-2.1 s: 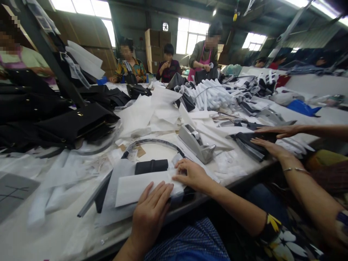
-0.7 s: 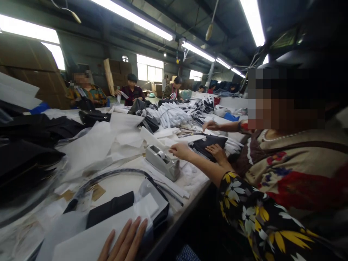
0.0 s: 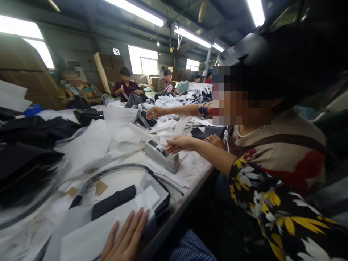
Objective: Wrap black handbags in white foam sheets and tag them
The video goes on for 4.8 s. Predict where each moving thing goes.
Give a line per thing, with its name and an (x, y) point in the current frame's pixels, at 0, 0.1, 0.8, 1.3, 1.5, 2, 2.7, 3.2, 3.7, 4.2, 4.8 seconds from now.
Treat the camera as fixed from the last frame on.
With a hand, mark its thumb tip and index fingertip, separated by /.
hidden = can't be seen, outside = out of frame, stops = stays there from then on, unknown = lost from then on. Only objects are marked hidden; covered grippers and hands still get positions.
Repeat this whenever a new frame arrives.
black handbag with white foam wrapping: (111, 221) (111, 222) (109, 228) (107, 232) (104, 232) (107, 232) (106, 228) (107, 229) (106, 229) (111, 225) (117, 221)
piece of clear tape: (166, 149) (172, 144) (182, 165) (179, 180) (152, 201) (136, 203) (138, 197) (139, 201) hidden hidden (136, 201)
left hand: (127, 240)/(147, 215) (128, 239)/(147, 213) (131, 239)/(147, 212) (134, 238)/(147, 213) (135, 235)/(146, 212) (138, 234)/(146, 213) (141, 233)/(147, 211) (135, 233)/(148, 211) (139, 232)/(144, 212) outside/(97, 243) outside/(99, 242)
right hand: (166, 139)/(167, 148) (172, 137)/(171, 146) (182, 162)/(184, 166) (185, 177)/(181, 180) (160, 201)/(162, 203) (142, 205)/(145, 198) (139, 193)/(139, 186) (139, 198)/(133, 189) (141, 218)/(129, 203) (148, 234)/(129, 230) outside

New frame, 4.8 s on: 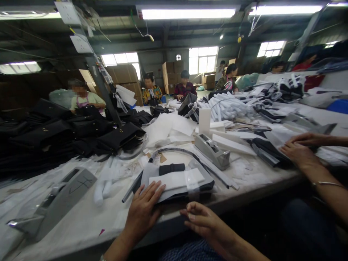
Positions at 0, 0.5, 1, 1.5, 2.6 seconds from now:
black handbag with white foam wrapping: (174, 181) (168, 172) (165, 169) (174, 176) (175, 179)
white rectangular foam pad: (204, 121) (204, 121) (204, 121) (187, 112) (176, 140)
left hand: (158, 203)/(165, 186) (149, 195)/(151, 181) (148, 190)/(149, 176) (160, 194)/(171, 183) (165, 193)/(174, 183)
right hand: (191, 221)/(191, 213) (181, 216)/(180, 211) (210, 137)/(213, 130) (197, 125)/(195, 119) (168, 161)/(162, 161)

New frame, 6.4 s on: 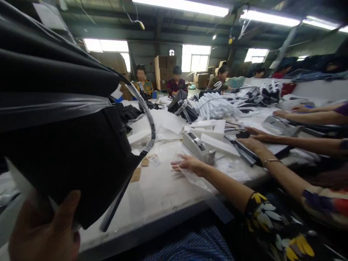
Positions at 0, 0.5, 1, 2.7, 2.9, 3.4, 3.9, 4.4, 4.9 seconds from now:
black handbag with white foam wrapping: hidden hidden (132, 130) (158, 192) (158, 192) (161, 189) (166, 188) (166, 186) (162, 187)
thin white wrapping strip: (201, 187) (179, 175) (184, 205) hidden (147, 163) (143, 209) (141, 211) (152, 249) (147, 167)
right hand: (176, 168)/(174, 158) (184, 199)/(180, 178) (182, 187)/(176, 176) unknown

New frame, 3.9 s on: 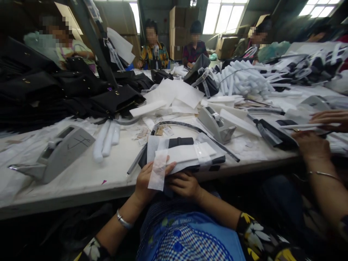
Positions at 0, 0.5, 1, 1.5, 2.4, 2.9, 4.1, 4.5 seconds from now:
black handbag with white foam wrapping: (182, 154) (182, 152) (178, 152) (173, 152) (180, 151) (177, 153) (182, 151) (182, 151)
thin white wrapping strip: (159, 168) (168, 195) (163, 134) (154, 126) (165, 155) (166, 123) (168, 164) (165, 160)
right hand: (172, 186)/(167, 186) (178, 217)/(171, 209) (171, 134)/(157, 131) (156, 129)/(156, 135) (175, 160)/(163, 159) (167, 119)/(165, 122) (177, 171)/(165, 170) (175, 179)/(165, 179)

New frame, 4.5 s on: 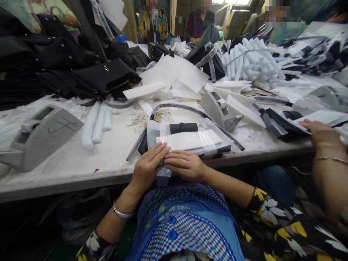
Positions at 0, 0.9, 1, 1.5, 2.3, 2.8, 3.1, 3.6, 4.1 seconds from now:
thin white wrapping strip: (164, 149) (166, 148) (166, 148) (165, 146) (163, 139) (163, 141) (164, 147) (168, 190) (168, 155)
right hand: (175, 169)/(165, 170) (169, 157)/(165, 145) (173, 162)/(165, 154) (165, 182)/(158, 182) (169, 132)/(169, 127) (170, 139)/(164, 130) (176, 183)/(167, 182) (171, 191)/(163, 189) (170, 149)/(162, 149)

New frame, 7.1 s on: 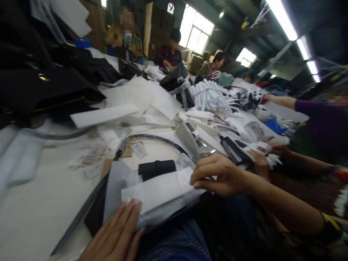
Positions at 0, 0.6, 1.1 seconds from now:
thin white wrapping strip: (134, 196) (136, 204) (134, 194)
piece of clear tape: (190, 188) (133, 196) (136, 182)
right hand: (195, 188)/(192, 188) (131, 192)/(138, 182) (131, 178)/(137, 166)

